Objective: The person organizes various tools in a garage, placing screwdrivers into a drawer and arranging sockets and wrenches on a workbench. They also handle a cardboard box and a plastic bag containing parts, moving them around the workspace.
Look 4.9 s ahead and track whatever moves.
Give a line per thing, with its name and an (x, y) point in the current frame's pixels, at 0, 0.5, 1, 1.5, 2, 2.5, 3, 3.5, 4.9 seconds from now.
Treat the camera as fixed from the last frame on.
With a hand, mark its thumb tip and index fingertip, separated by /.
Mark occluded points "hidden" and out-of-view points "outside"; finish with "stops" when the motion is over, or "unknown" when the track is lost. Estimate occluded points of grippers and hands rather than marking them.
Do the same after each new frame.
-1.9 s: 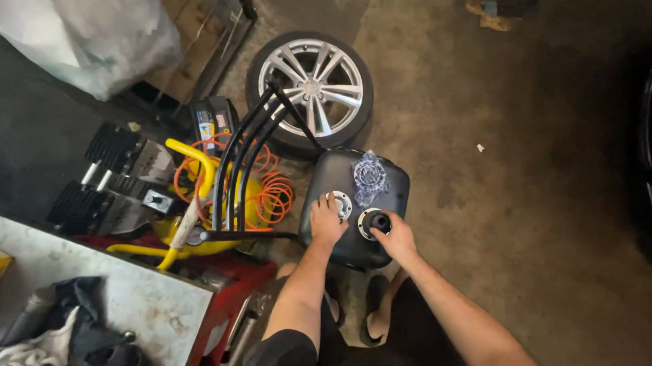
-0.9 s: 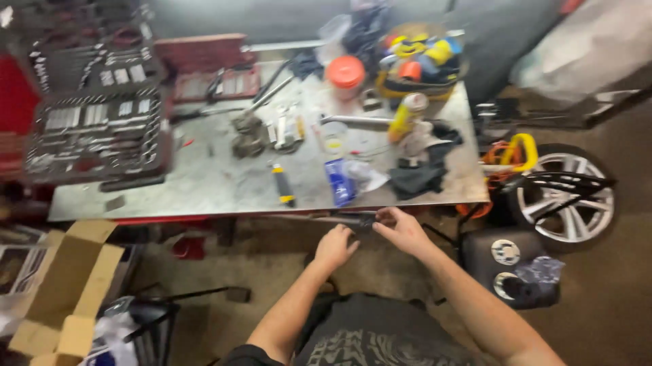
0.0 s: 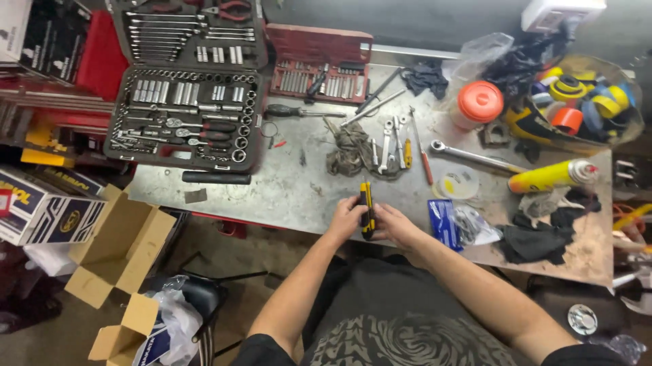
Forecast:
yellow and black utility knife: (367, 210) (275, 197) (210, 231) (226, 229) (240, 235) (228, 230) (215, 225) hidden hidden
red tool drawer: (232, 221) (232, 221) (232, 221) (247, 221) (236, 227) (241, 232) (231, 239) (226, 240) (225, 241)
left hand: (369, 206)/(369, 199) (281, 187)/(288, 188) (210, 223)/(219, 222) (230, 223)/(233, 226) (242, 230)/(246, 231) (234, 237)/(232, 234) (229, 258)/(220, 257) (208, 220)/(208, 218) (222, 226)/(219, 226)
right hand: (373, 204)/(368, 206) (283, 208)/(285, 206) (229, 251)/(241, 226) (262, 259)/(268, 232) (253, 264)/(266, 256) (274, 259)/(277, 248) (260, 269)/(269, 265) (255, 263)/(258, 246) (282, 224)/(290, 217)

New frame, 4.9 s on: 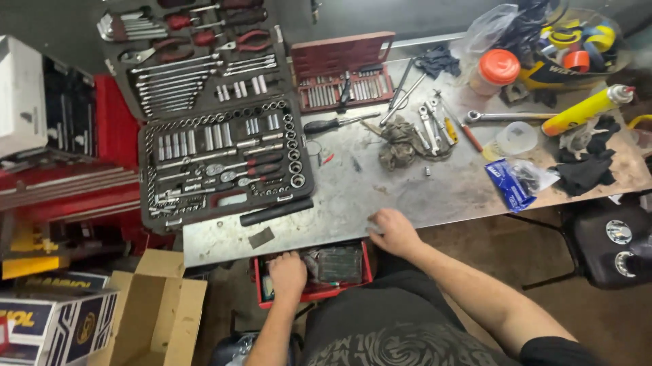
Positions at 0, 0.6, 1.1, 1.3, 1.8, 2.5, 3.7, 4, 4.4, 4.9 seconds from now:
red tool drawer: (314, 272) (293, 249) hidden hidden hidden hidden hidden hidden hidden hidden
short chrome socket extension: hidden (426, 140) (423, 137) (368, 149) (305, 165) (296, 145) (284, 172) (286, 164) (291, 165) (296, 168)
left hand: (298, 260)/(295, 262) (366, 211)/(356, 216) (379, 179)/(376, 177) (359, 156)/(359, 144) (303, 156)/(309, 167) (296, 156)/(301, 152) (161, 165)/(154, 163) (162, 161)/(154, 162) (276, 162)/(277, 153) (282, 163)/(281, 162)
right hand: (369, 233)/(375, 224) (424, 146)/(432, 145) (429, 144)/(433, 144) (378, 158)/(382, 155) (313, 176)/(315, 169) (293, 147)/(286, 148) (280, 167)/(276, 170) (283, 159)/(278, 160) (297, 162)/(290, 163) (309, 170)/(299, 167)

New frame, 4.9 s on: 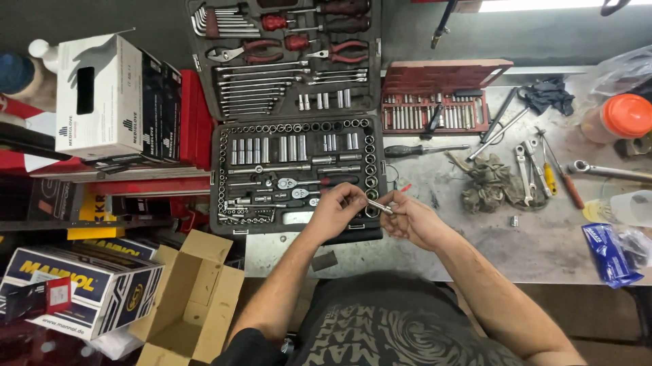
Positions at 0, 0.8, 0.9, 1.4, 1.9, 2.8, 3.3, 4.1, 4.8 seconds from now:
short chrome socket extension: (379, 206) (404, 219) (418, 224) (415, 218) hidden hidden hidden hidden hidden
deep chrome socket: hidden hidden hidden hidden hidden (445, 191) (306, 182) (319, 90) (312, 98)
slim chrome socket adapter bar: hidden hidden hidden hidden (527, 159) (448, 204) (384, 229) (380, 188) (327, 207)
left hand: (366, 200)/(365, 198) (404, 221)/(403, 218) (412, 225)/(410, 221) (416, 227)/(410, 218) (444, 209)/(426, 197) (445, 194)/(449, 185) (311, 182)/(309, 178) (331, 102)/(331, 89) (312, 200)/(316, 198)
right hand: (394, 212)/(380, 204) (402, 221)/(402, 213) (425, 233)/(422, 215) (505, 218)/(497, 210) (529, 175)/(533, 172) (446, 205)/(442, 217) (367, 208)/(369, 226) (377, 174)/(368, 169) (340, 209)/(338, 225)

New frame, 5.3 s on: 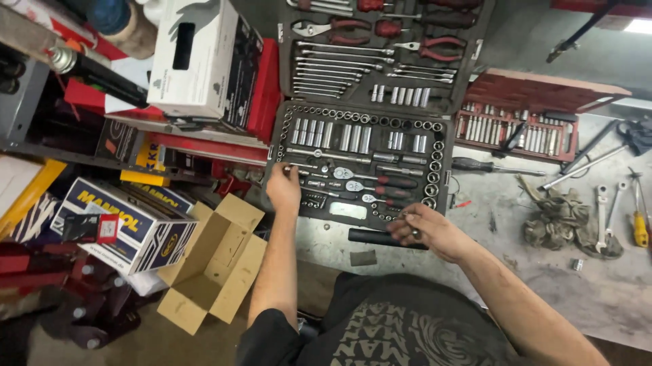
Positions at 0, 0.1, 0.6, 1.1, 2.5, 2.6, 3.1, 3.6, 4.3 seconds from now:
small chrome socket: (578, 264) (578, 264) (578, 264) (578, 264) (567, 263) (560, 265) (466, 246) (295, 174) (283, 144)
slim chrome socket adapter bar: (411, 226) (407, 220) (440, 210) (522, 255) hidden hidden hidden hidden hidden
left hand: (294, 169)/(287, 167) (293, 169)/(284, 165) (314, 173)/(307, 168) (467, 251)/(468, 240) (505, 268)/(507, 253) (501, 258)/(501, 246) (462, 248)/(465, 240) (300, 175)/(297, 169) (287, 146)/(279, 142)
right hand: (408, 217)/(400, 216) (406, 211)/(399, 214) (447, 199)/(439, 198) (535, 251)/(530, 247) (564, 266)/(579, 268) (560, 266)/(570, 266) (477, 258)/(475, 245) (394, 227)/(387, 207) (399, 192)/(396, 178)

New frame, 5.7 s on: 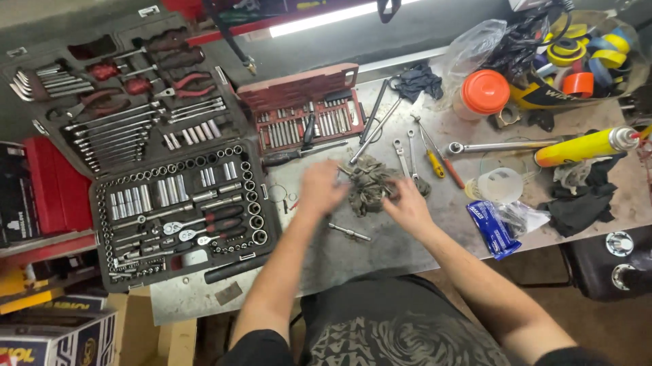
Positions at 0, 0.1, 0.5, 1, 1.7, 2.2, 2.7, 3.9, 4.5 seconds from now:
dirty olive rag: (371, 186) (377, 189) (358, 196) (393, 173) (425, 84) (422, 94) stops
long chrome extension bar: (375, 131) (375, 131) (375, 131) (375, 131) (385, 115) (382, 120) (378, 144) (296, 200) (194, 218)
yellow-handled bent pry tool: (433, 159) (433, 159) (433, 159) (433, 159) (433, 159) (423, 147) (442, 151) (344, 223) (240, 220)
dark metal rod: (374, 112) (374, 112) (374, 112) (374, 112) (374, 112) (374, 112) (382, 113) (386, 150) (386, 150)
left hand: (349, 184)/(341, 163) (374, 214)/(370, 167) (371, 214)/(348, 178) (406, 187)/(393, 151) (380, 130)/(368, 121) (377, 130)/(366, 128) (380, 127)/(374, 132) (304, 195)/(312, 200) (173, 226)/(175, 224)
right hand: (384, 199)/(387, 182) (386, 198)/(392, 175) (376, 199)/(374, 190) (392, 178)/(391, 169) (434, 70)/(437, 94) (414, 157)/(427, 153) (429, 145)/(429, 155) (329, 215)/(337, 215) (231, 208)/(236, 205)

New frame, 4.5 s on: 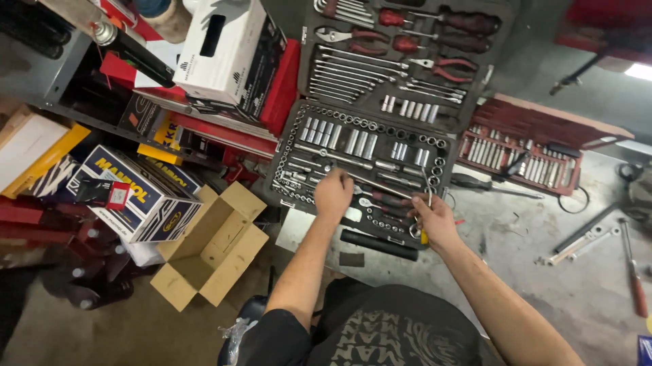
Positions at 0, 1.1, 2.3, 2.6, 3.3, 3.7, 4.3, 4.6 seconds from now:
long chrome extension bar: (379, 186) (362, 321) outside outside outside outside outside outside
yellow-handled bent pry tool: (426, 213) (430, 312) outside outside outside outside outside outside
left hand: (347, 179)/(345, 178) (317, 361)/(308, 354) outside outside outside outside outside outside
right hand: (414, 197)/(413, 196) (409, 292)/(402, 290) outside outside outside outside outside outside

